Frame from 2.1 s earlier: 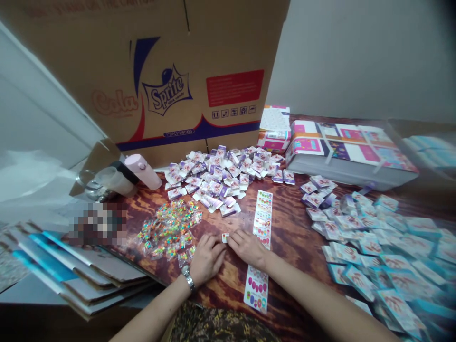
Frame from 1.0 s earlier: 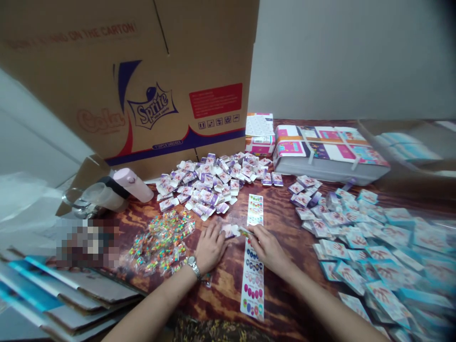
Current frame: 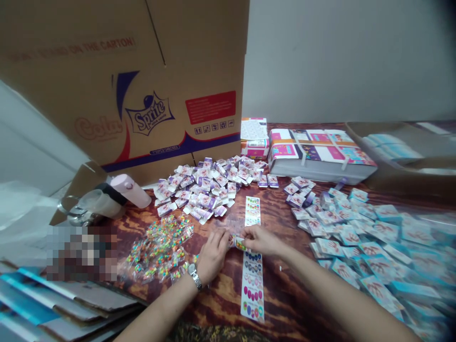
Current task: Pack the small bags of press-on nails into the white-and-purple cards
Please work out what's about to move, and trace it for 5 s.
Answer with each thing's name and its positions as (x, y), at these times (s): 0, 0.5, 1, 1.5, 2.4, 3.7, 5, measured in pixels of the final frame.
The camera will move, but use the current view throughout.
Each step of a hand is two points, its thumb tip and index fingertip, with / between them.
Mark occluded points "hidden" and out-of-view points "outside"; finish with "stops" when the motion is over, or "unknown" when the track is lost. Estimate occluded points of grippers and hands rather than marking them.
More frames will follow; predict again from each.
small white-and-purple card box: (231, 239) (234, 243) (237, 245) (237, 246) (239, 243) (236, 244) (326, 199)
left hand: (224, 244)/(231, 231) (230, 248)/(235, 234) (232, 253)/(237, 237) (232, 252)/(237, 236) (237, 254)/(240, 241) (233, 254)/(238, 237) (255, 281)/(258, 258)
right hand: (243, 244)/(243, 244) (241, 244)/(239, 236) (243, 245)/(240, 236) (241, 243)/(241, 237) (246, 242)/(240, 236) (239, 241)/(237, 239) (320, 206)/(326, 196)

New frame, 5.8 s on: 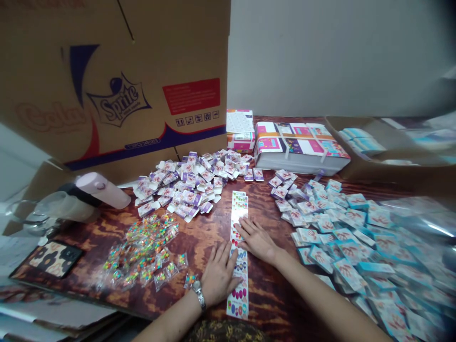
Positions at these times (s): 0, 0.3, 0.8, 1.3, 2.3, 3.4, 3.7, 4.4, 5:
small white-and-purple card box: hidden hidden hidden hidden hidden hidden hidden (185, 201) (206, 226)
colorful nail strip: (239, 249) (239, 249) (240, 254) (236, 257) (217, 254) (206, 243) (206, 240) (211, 237) (213, 226)
left hand: (240, 279)/(239, 250) (240, 280)/(240, 251) (236, 266)/(232, 238) (234, 242)/(233, 243) (221, 247)/(214, 235) (219, 267)/(217, 248) (212, 266)/(216, 252) (190, 202)/(194, 195) (209, 229)/(212, 225)
right hand: (241, 243)/(235, 226) (239, 244)/(234, 228) (240, 243)/(235, 238) (246, 243)/(238, 242) (228, 258)/(220, 253) (213, 239)/(214, 242) (214, 244)/(212, 246) (220, 237)/(214, 235) (221, 221)/(213, 216)

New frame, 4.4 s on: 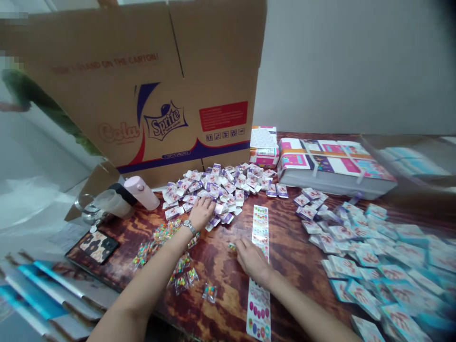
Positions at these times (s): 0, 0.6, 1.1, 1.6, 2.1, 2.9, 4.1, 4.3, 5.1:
small white-and-purple card box: (209, 209) (230, 235) (235, 258) (236, 266) (244, 263) (250, 257) (245, 257) stops
colorful nail strip: (233, 248) (238, 234) (249, 256) (251, 262) hidden hidden hidden hidden hidden
left hand: (213, 210)/(217, 205) (234, 238)/(236, 235) (237, 251)/(239, 259) (239, 252)/(246, 263) (247, 277)/(248, 252) (240, 270)/(249, 251) (240, 268)/(246, 251) (240, 269)/(241, 246) (242, 268)/(241, 243)
right hand: (241, 250)/(235, 248) (245, 232)/(237, 226) (254, 255)/(249, 256) (253, 265)/(247, 252) (250, 262)/(249, 251) (252, 257)/(247, 246) (250, 254)/(245, 249) (249, 255)/(246, 251) (253, 257)/(246, 253)

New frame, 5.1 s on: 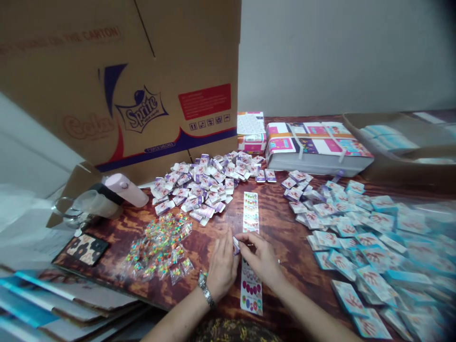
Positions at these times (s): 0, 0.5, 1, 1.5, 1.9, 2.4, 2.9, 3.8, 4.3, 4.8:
small white-and-purple card box: (236, 244) (237, 246) (236, 248) (236, 246) (235, 249) (236, 246) (236, 245) (236, 244) (311, 191) hidden
left hand: (233, 252)/(231, 229) (233, 255)/(235, 233) (240, 255)/(237, 232) (242, 257)/(239, 233) (242, 260)/(240, 234) (232, 253)/(235, 229) (236, 250)/(229, 225) (232, 247)/(226, 221) (247, 262)/(250, 244) (250, 268)/(250, 250)
right hand: (242, 241)/(235, 238) (239, 241)/(237, 240) (238, 241)/(238, 239) (239, 240)/(238, 237) (238, 244)/(236, 241) (236, 239)/(236, 237) (242, 246)/(238, 236) (239, 248)/(233, 233) (303, 190)/(309, 185) (258, 175)/(265, 164)

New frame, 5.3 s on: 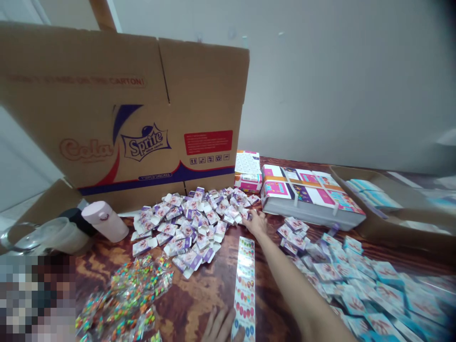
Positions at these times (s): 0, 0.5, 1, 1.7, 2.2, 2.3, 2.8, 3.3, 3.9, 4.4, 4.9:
small white-and-purple card box: (246, 215) (229, 225) (237, 238) (229, 244) stops
colorful nail strip: (245, 296) (245, 296) (245, 296) (245, 296) (245, 296) (245, 296) outside outside outside outside outside
left hand: (237, 337)/(242, 329) outside/(243, 330) outside/(246, 333) outside/(234, 314) (227, 340)/(232, 317) (228, 340)/(232, 318) outside/(232, 318) outside outside/(222, 338) outside outside
right hand: (244, 218)/(249, 213) (223, 227)/(228, 215) (235, 236)/(238, 222) (245, 313)/(241, 276) (244, 338)/(241, 287) (244, 328)/(241, 284) (243, 319)/(241, 310) (251, 315)/(243, 306) outside outside/(221, 335) outside

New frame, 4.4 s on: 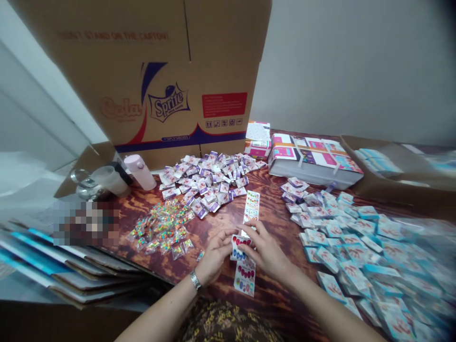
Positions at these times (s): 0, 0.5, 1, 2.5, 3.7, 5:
small white-and-purple card box: hidden hidden hidden (203, 206) (224, 256) (233, 248)
colorful nail strip: (242, 250) (234, 262) (217, 251) (232, 226) (234, 256) hidden
small clear bag of colorful pieces: (201, 256) (201, 256) (206, 256) (228, 225) (233, 257) hidden
left hand: (239, 242)/(239, 232) (235, 263)/(228, 249) (203, 268)/(211, 258) (207, 213)/(207, 202) (231, 242)/(234, 255) (227, 254)/(235, 237)
right hand: (243, 243)/(237, 227) (242, 270)/(232, 265) (224, 251)/(220, 252) (234, 225)/(230, 227) (239, 254)/(234, 248) (239, 245)/(233, 238)

